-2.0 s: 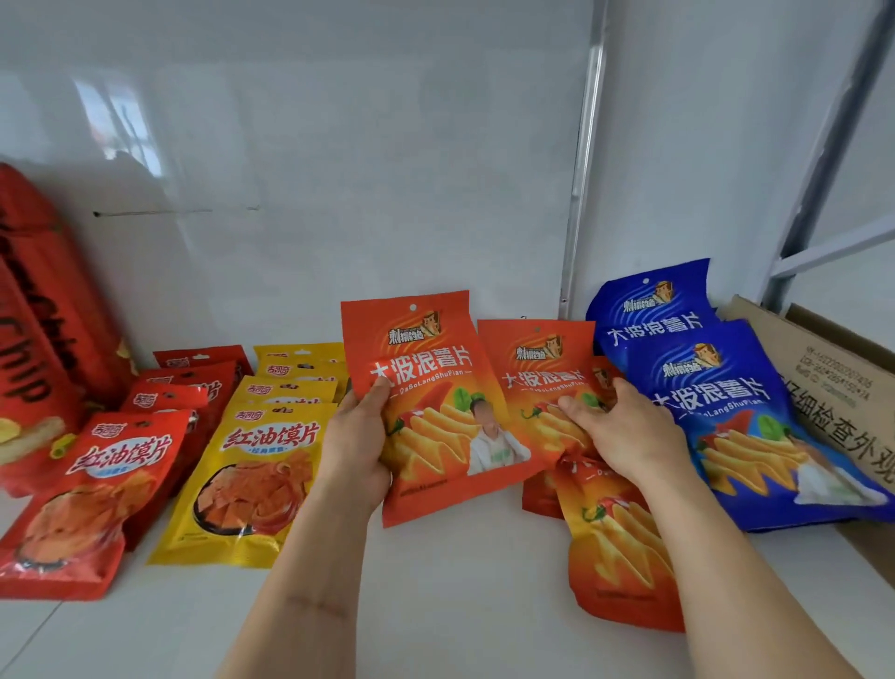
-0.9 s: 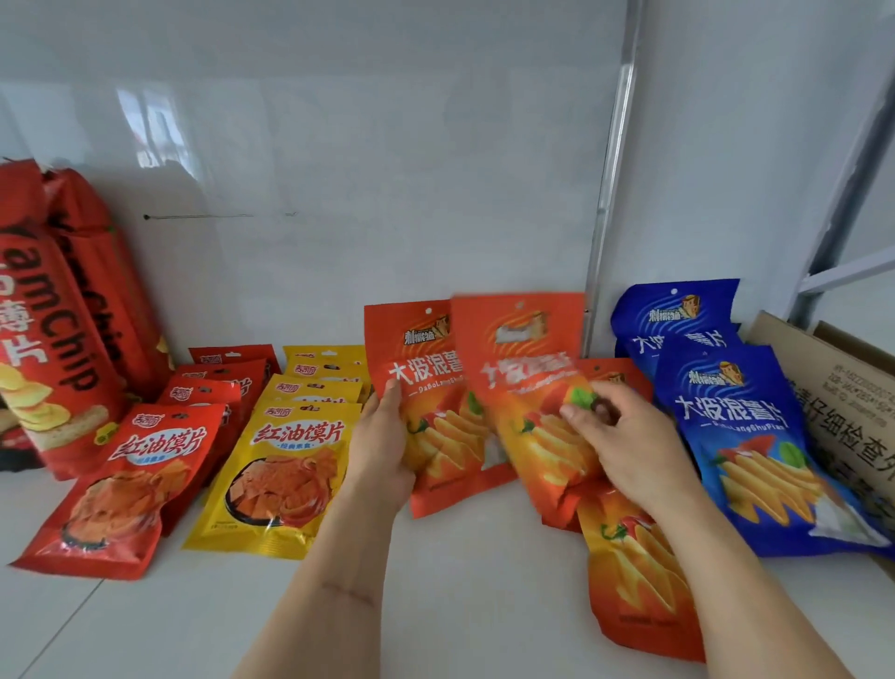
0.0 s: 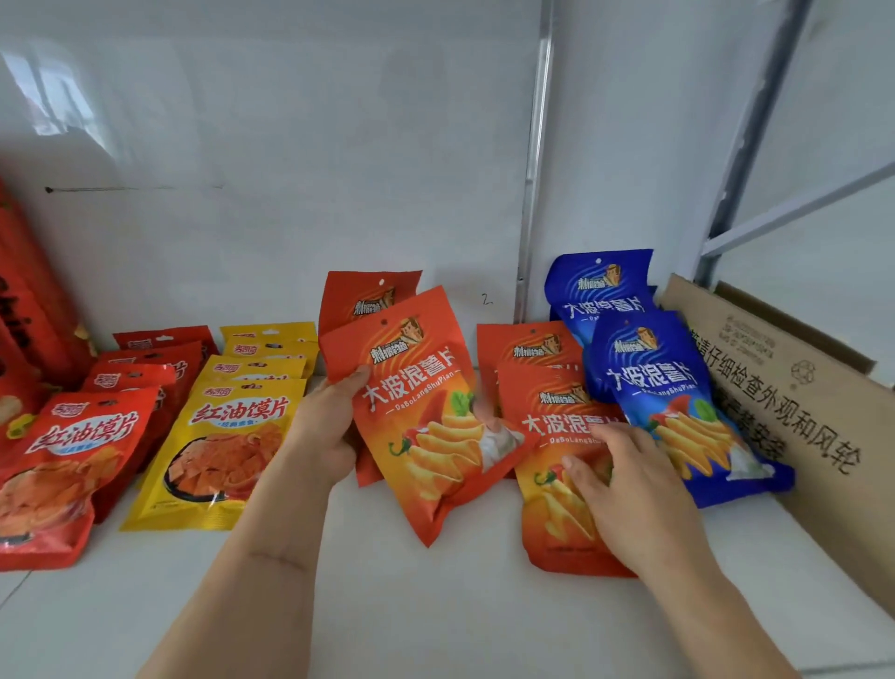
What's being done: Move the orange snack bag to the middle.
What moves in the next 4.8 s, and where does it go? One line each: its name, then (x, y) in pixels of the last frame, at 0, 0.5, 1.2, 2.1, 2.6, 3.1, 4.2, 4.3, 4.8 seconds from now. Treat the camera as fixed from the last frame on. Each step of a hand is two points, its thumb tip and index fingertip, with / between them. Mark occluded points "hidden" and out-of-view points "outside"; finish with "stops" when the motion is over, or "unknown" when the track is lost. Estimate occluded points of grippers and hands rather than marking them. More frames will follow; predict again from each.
orange wavy chip bag: (366, 305) (353, 306) (343, 302) (337, 289) (323, 285) (331, 271) (372, 241) (371, 234) (360, 278)
orange wavy chip bag: (417, 413) (398, 420) (363, 375) (359, 321) (345, 313) (351, 302) (410, 281) (413, 274) (381, 311)
orange wavy chip bag: (566, 469) (545, 460) (460, 466) (412, 443) (397, 433) (390, 423) (415, 310) (418, 305) (390, 343)
orange wavy chip bag: (529, 350) (529, 350) (529, 350) (509, 374) (551, 323) (493, 415) (439, 459) (428, 453) (398, 466)
left hand: (374, 362)/(378, 362) (357, 366)/(358, 371) (335, 348)/(353, 365) (346, 365)/(342, 363) (329, 356)/(323, 358) (336, 345)/(331, 350) (384, 344)/(374, 332) (381, 340)/(372, 329) (377, 366)/(372, 377)
right hand: (566, 453)/(595, 422) (536, 442)/(602, 404) (467, 436)/(489, 384) (494, 389)/(561, 380) (545, 349)/(621, 298) (517, 429)/(525, 370) (443, 409)/(469, 394) (434, 408)/(463, 392) (401, 428)/(447, 403)

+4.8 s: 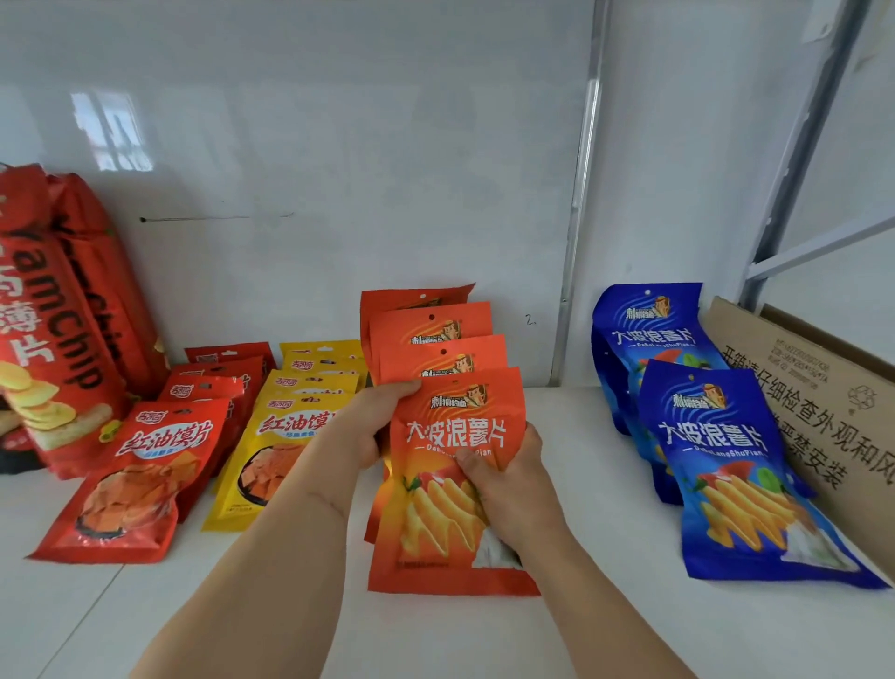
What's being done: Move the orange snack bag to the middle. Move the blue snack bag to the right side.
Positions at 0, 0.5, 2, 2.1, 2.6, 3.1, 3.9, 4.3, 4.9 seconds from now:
orange wavy chip bag: (454, 479) (445, 476) (422, 481) stops
blue wavy chip bag: (738, 473) (738, 473) (725, 470) (728, 470) (712, 460) (661, 403) (568, 399) (566, 394) (562, 342)
blue wavy chip bag: (653, 333) (653, 333) (653, 333) (653, 333) (653, 333) (653, 333) (666, 360) (728, 369) (646, 449)
left hand: (429, 383)/(421, 393) (412, 374)/(399, 386) (641, 389)/(598, 385) (643, 389)/(625, 408) (654, 382)/(653, 398) (622, 389)/(617, 393) (529, 388)/(516, 392) (527, 380)/(518, 383) (532, 363)/(550, 387)
right hand: (457, 442)/(499, 420) (451, 442)/(495, 420) (737, 476)/(775, 455) (730, 472)/(782, 456) (759, 428)/(780, 434) (715, 364)/(717, 374) (721, 376)/(752, 356) (805, 387)/(803, 388) (723, 437)/(714, 443)

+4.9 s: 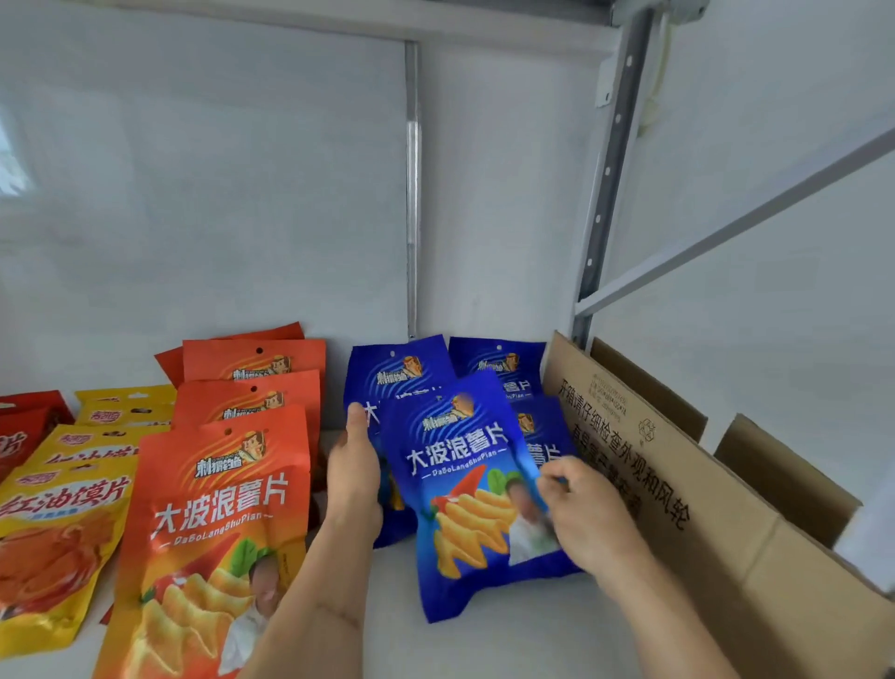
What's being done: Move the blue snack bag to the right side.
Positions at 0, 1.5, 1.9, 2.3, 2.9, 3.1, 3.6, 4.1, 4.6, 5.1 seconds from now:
blue wavy chip bag: (396, 381) (355, 318) (394, 359) (384, 353) (373, 350) (373, 350) (377, 342) (405, 333) (456, 298) (446, 355)
blue wavy chip bag: (475, 490) (416, 442) (420, 392) (408, 383) (393, 379) (395, 380) (402, 378) (421, 367) (473, 328) (463, 373)
blue wavy chip bag: (543, 431) (565, 425) (477, 509) (467, 504) (453, 506) (450, 504) (425, 514) (442, 402) (494, 361) (488, 398)
blue wavy chip bag: (496, 367) (496, 367) (496, 367) (496, 367) (493, 380) (517, 334) (540, 518) (518, 560) (549, 502) (537, 538)
left hand: (364, 405)/(388, 429) (332, 386)/(331, 393) (369, 401)/(386, 420) (398, 424)/(379, 413) (379, 425)/(364, 412) (378, 424)/(365, 411) (391, 419)/(380, 411) (425, 407)/(408, 401) (477, 394)/(461, 393) (446, 399)/(411, 416)
right hand: (542, 473)/(534, 479) (593, 430)/(639, 387) (498, 483)/(525, 437) (504, 440)/(521, 438) (498, 414)/(522, 415) (526, 373)/(558, 356) (534, 481)/(553, 474) (503, 523)/(539, 507) (536, 465)/(568, 427) (534, 478)/(571, 457)

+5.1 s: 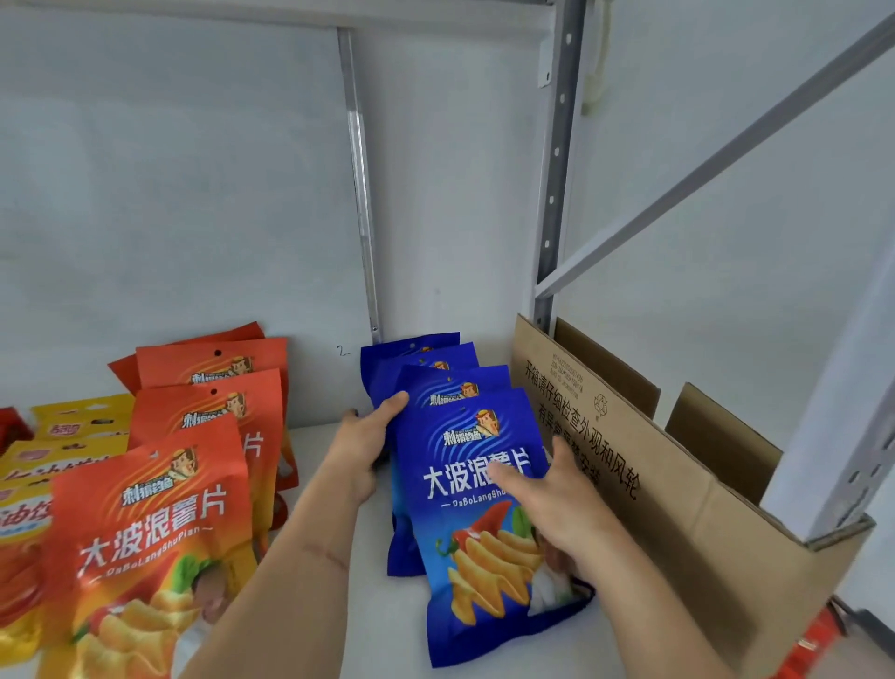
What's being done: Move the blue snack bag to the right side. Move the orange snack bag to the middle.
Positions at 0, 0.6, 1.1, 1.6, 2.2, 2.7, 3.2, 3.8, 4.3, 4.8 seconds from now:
orange wavy chip bag: (193, 339) (193, 339) (193, 339) (193, 339) (193, 339) (193, 339) (192, 341) (214, 339) (277, 324) (274, 325)
orange wavy chip bag: (213, 364) (213, 364) (213, 364) (213, 364) (213, 364) (213, 364) (211, 363) (242, 358) (295, 346) (294, 349)
orange wavy chip bag: (210, 406) (210, 406) (210, 406) (210, 406) (210, 406) (210, 406) (209, 400) (238, 391) (295, 378) (292, 382)
orange wavy chip bag: (154, 567) (154, 567) (154, 567) (154, 567) (154, 567) (154, 567) (214, 538) (240, 530) (302, 505) (294, 521)
blue wavy chip bag: (410, 346) (435, 339) (435, 341) (438, 348) stops
blue wavy chip bag: (425, 363) (443, 354) stops
blue wavy chip bag: (485, 518) (487, 504) (484, 504) (489, 493) (486, 486) (497, 482) stops
left hand: (407, 390)/(377, 409) (443, 400)/(421, 404) (451, 429)/(423, 423) (440, 438)/(406, 434) (458, 462)/(417, 452) (117, 545)/outside (157, 486)/(107, 459) (197, 425)/(192, 431) (242, 418)/(249, 421) (257, 438)/(250, 436)
right hand: (491, 460)/(531, 438) (478, 423)/(500, 422) (484, 418)/(506, 414) (498, 481)/(519, 449) (504, 473)/(531, 451) (289, 497)/(350, 438) (215, 478)/(253, 463) (254, 472)/(289, 454) (332, 442)/(362, 432) (310, 425)/(377, 422)

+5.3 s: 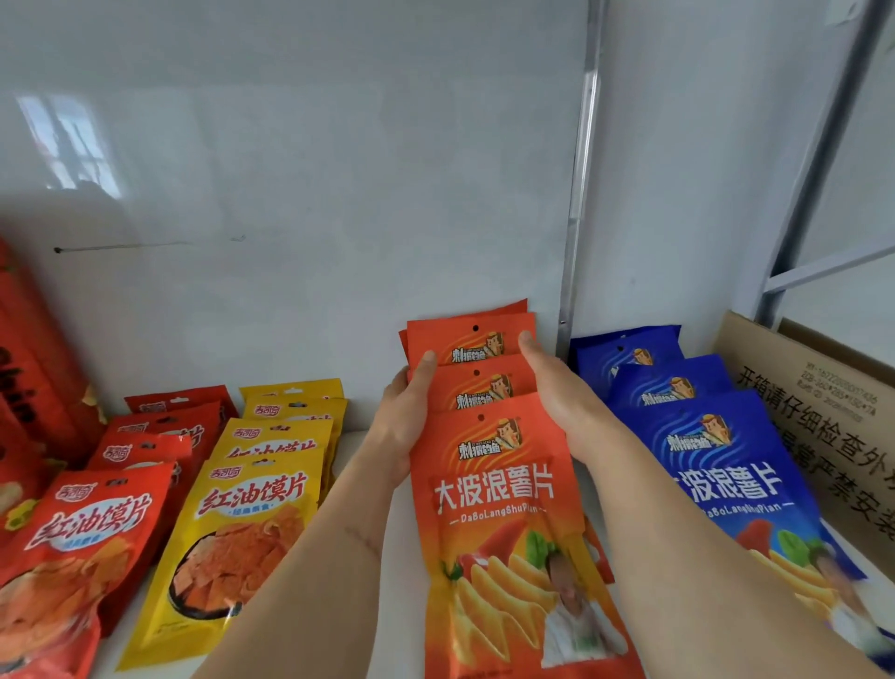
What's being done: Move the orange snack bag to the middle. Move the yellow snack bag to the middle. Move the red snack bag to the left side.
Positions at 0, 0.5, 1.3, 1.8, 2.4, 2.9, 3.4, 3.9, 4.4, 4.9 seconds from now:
stack of yellow snack bags: (245, 525) (245, 525) (245, 525) (245, 525) (278, 525) (290, 518) (330, 515) (341, 512) (322, 508) (336, 515)
stack of red snack bags: (81, 539) (81, 539) (81, 539) (81, 539) (81, 539) (81, 539) (81, 539) (81, 539) (81, 539) (106, 543)
left hand: (433, 351)/(440, 367) (440, 423)/(424, 432) (455, 452)/(404, 435) (254, 492)/(225, 464) (284, 504)/(230, 466) (285, 456)/(269, 445) (316, 457)/(308, 439) (321, 453)/(301, 433) (259, 455)/(235, 423) (63, 544)/(56, 508)
right hand: (521, 327)/(517, 353) (515, 433)/(571, 412) (511, 490)/(566, 456) (297, 497)/(351, 464) (297, 488)/(320, 477) (310, 477)/(327, 466) (356, 470)/(369, 456) (350, 470)/(390, 455) (325, 518)/(371, 494) (95, 536)/(147, 507)

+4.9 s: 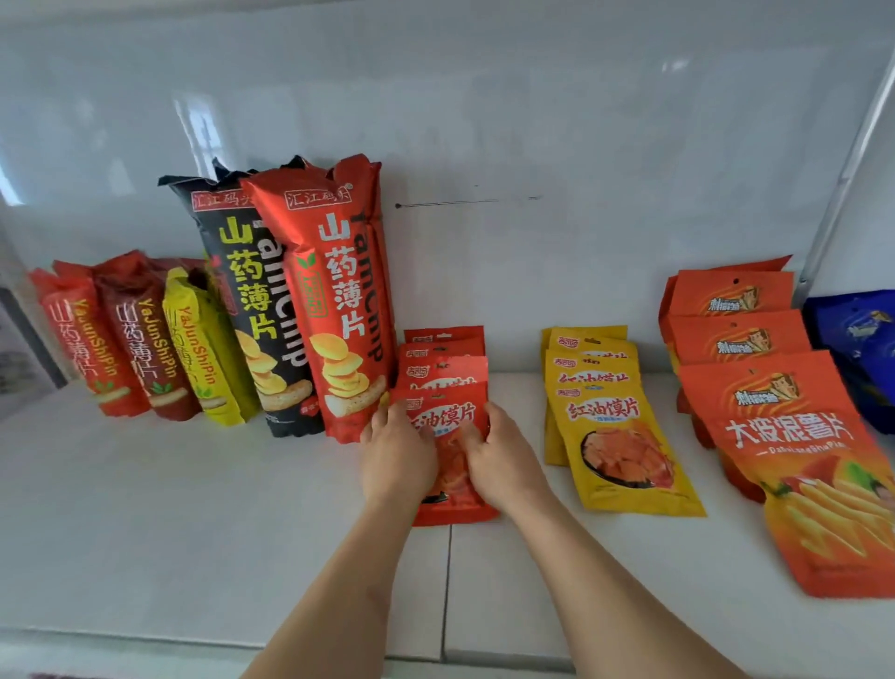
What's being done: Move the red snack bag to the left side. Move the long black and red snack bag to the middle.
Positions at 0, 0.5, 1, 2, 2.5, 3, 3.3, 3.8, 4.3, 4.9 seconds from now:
stack of red snack bags: (445, 427) (456, 427) (457, 428) (479, 425) (473, 419) (488, 426) stops
long black yam chip bag: (252, 301) (252, 301) (252, 301) (252, 301) (252, 301) (251, 303) (262, 303) (250, 311) (194, 332) (170, 340)
long red yam chip bag: (336, 298) (336, 298) (336, 298) (336, 298) (336, 298) (335, 304) (337, 304) (348, 305) (316, 306) (281, 309)
left hand: (422, 422)/(400, 399) (448, 403)/(402, 388) (444, 356)/(419, 366) (465, 392)/(441, 374) (385, 400)/(373, 386) (267, 371)/(219, 352) (290, 382)/(255, 351) (263, 402)/(258, 368) (213, 439)/(215, 397) (190, 453)/(195, 411)
right hand: (460, 416)/(471, 404) (473, 415)/(480, 402) (472, 405)/(486, 398) (491, 416)/(521, 394) (467, 400)/(495, 374) (305, 362)/(359, 325) (296, 392)/(347, 343) (313, 407)/(357, 364) (269, 406)/(333, 363) (278, 400)/(312, 387)

